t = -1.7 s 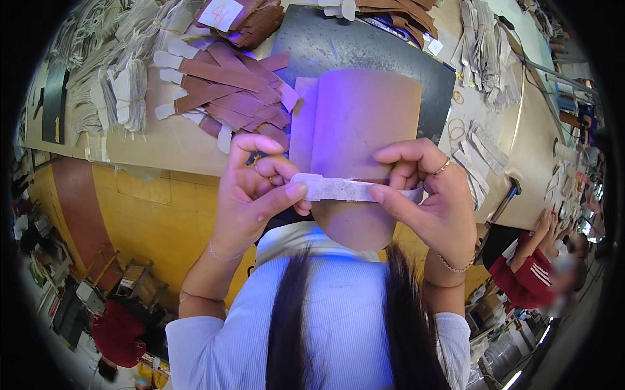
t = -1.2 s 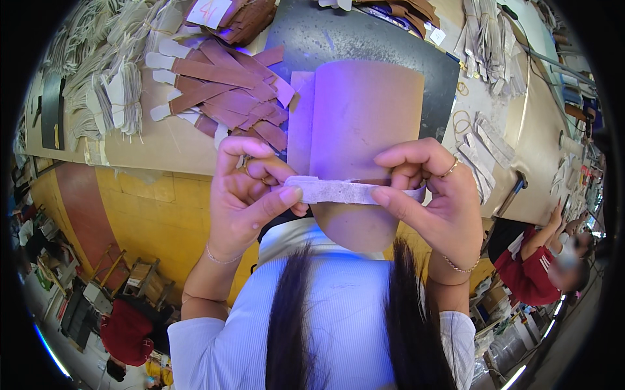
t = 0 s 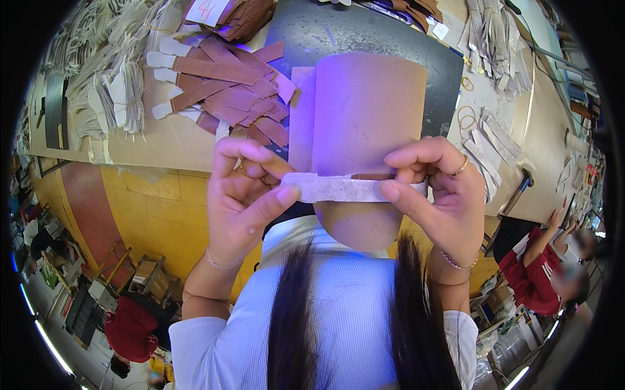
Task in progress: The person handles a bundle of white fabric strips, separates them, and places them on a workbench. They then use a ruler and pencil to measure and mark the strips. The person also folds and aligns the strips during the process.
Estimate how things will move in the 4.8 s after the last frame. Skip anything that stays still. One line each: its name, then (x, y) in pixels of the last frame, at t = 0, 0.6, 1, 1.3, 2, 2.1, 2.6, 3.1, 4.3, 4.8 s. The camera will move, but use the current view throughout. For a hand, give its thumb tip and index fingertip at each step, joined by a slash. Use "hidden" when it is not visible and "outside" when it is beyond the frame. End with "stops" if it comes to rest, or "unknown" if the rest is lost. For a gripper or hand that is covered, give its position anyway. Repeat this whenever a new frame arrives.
white fabric strip layered on brown leather strap: (352, 190) (354, 185) (378, 194) (460, 204) (519, 227) (518, 230) (519, 239) (512, 239) (511, 221) (511, 222)
left hand: (291, 193)/(255, 149) (290, 185)/(262, 146) (309, 184)/(262, 144) (391, 168)/(358, 93) (497, 199)/(523, 118) (500, 202)/(520, 117) (507, 216)/(529, 119) (477, 215)/(507, 113) (484, 195)/(496, 110) (491, 198)/(497, 108)
right hand: (380, 191)/(388, 161) (380, 190)/(387, 156) (398, 217)/(405, 166) (466, 237)/(474, 200) (515, 240)/(516, 228) (517, 243)/(516, 231) (516, 251)/(517, 236) (510, 253)/(517, 238) (516, 241)/(520, 194) (516, 235)/(527, 189)

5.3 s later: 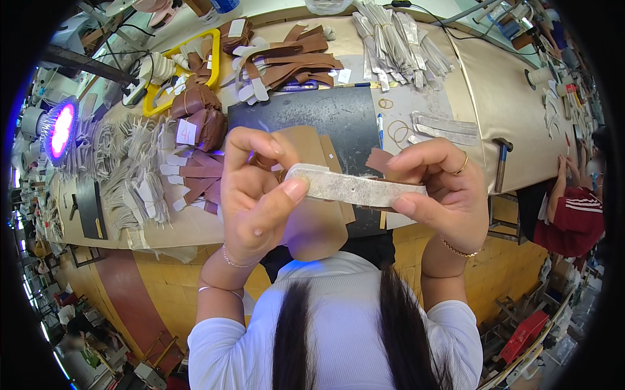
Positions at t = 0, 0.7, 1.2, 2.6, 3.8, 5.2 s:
white fabric strip layered on brown leather strap: (357, 190) (352, 194) (347, 187) (358, 180) (330, 123) (321, 122)
left hand: (298, 192)/(266, 145) (293, 197)/(251, 158) (317, 192)/(281, 110) (340, 171)/(291, 92) (287, 119)/(281, 116) (257, 110)/(260, 109)
right hand: (389, 205)/(388, 161) (380, 214)/(387, 157) (376, 206)/(381, 165) (366, 221)/(363, 180) (362, 82)/(359, 81) (336, 86)/(335, 87)

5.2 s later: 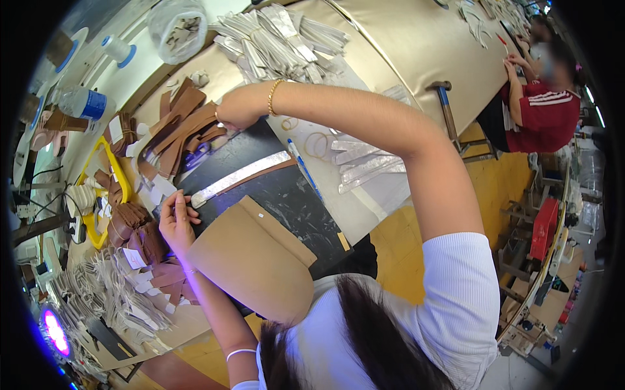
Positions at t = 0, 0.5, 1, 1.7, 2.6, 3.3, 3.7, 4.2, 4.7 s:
flat yellowish ruler template: hidden (183, 126) (257, 88) (374, 137) (374, 136) (435, 121) (443, 140) (448, 136) (441, 170)
single white fabric strip: hidden hidden hidden (371, 156) (373, 156) (342, 152) (319, 191) (318, 201) (312, 201)
right hand: (236, 126)/(236, 126) (204, 128)/(201, 121) (283, 88)/(288, 83) (365, 152)/(365, 143) (367, 149)/(369, 143) (385, 163)/(382, 146) (378, 199)/(390, 188) (372, 207)/(358, 177) (372, 207)/(372, 199)

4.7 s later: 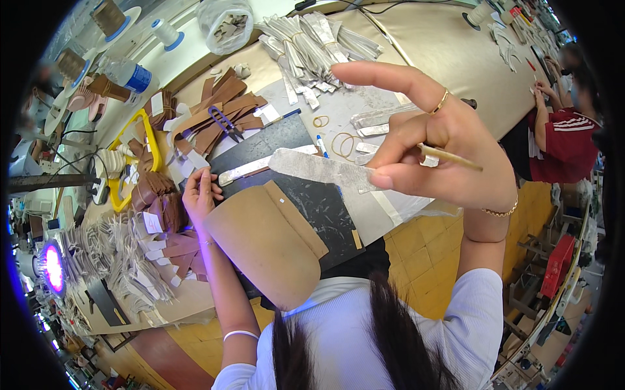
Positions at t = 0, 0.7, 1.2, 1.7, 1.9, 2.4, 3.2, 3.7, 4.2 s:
flat yellowish ruler template: (445, 156) (452, 143) (449, 129) (446, 131) (445, 130) (427, 119) (399, 160) (409, 96) (285, 134)
single white fabric strip: (328, 171) (329, 174) (335, 175) (339, 178) (342, 180) (336, 179) (389, 176) (386, 168) hidden
left hand: (205, 172)/(209, 168) (205, 171)/(210, 168) (205, 172)/(209, 168) (204, 171)/(208, 168) (204, 171)/(208, 168) (204, 171)/(208, 166) (201, 170)/(205, 167) (207, 169)/(211, 167) (222, 184)/(217, 172)
right hand: (381, 183)/(382, 178) (378, 188)/(357, 141) (376, 185)/(349, 87) (384, 191)/(353, 97) (382, 192)/(353, 103) (380, 180)/(352, 135) (393, 170)/(393, 165) (418, 73)/(396, 74) (323, 115)/(311, 128)

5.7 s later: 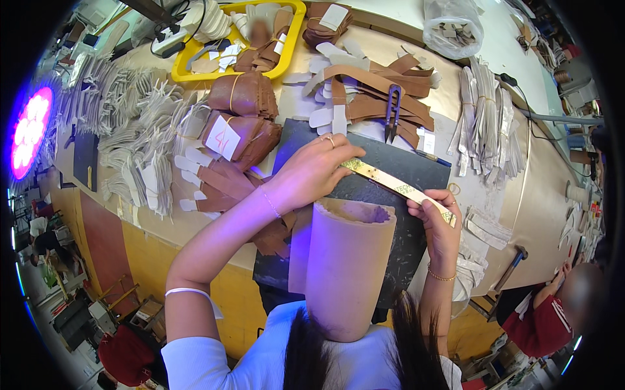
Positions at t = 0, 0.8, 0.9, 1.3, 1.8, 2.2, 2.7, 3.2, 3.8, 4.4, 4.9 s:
flat yellowish ruler template: (398, 186) (393, 186) (395, 187) (395, 188) (392, 186) (400, 188) (404, 187) (396, 182) (374, 170) (385, 174) (384, 172)
left hand: (348, 171)/(360, 154) (332, 174)/(349, 164) (333, 174)/(350, 164) (330, 171)/(350, 164) (338, 175)/(352, 165) (352, 174)/(352, 169) (356, 171)/(355, 169) (342, 170)/(349, 164) (333, 160)/(337, 158) stops
right hand: (426, 199)/(425, 193) (455, 200)/(455, 204) (462, 190)/(463, 190) (451, 187)/(452, 193) (389, 155)/(399, 143) (390, 152)/(402, 143) (406, 143)/(411, 140) (403, 135)/(404, 132) (374, 131)/(369, 130) (424, 140)/(420, 133) (503, 179)/(500, 173)

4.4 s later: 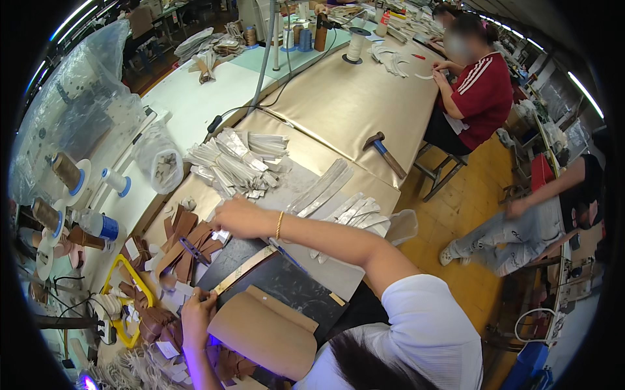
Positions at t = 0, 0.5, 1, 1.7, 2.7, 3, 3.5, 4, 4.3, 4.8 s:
thin marking pencil: hidden hidden hidden hidden hidden hidden hidden hidden (395, 84) (422, 94)
left hand: (214, 299)/(216, 296) (214, 298)/(215, 298) (214, 298)/(217, 297) (218, 302)/(220, 295) (226, 292)/(224, 292) (220, 300)/(220, 296) stops
right hand: (228, 230)/(223, 230) (276, 169)/(273, 169) (293, 165)/(292, 161) (314, 154)/(313, 150) (400, 106)/(395, 103) (406, 110)/(401, 106) (399, 110)/(395, 108) (394, 102)/(390, 102) (397, 96)/(410, 89) (412, 88)/(413, 94)

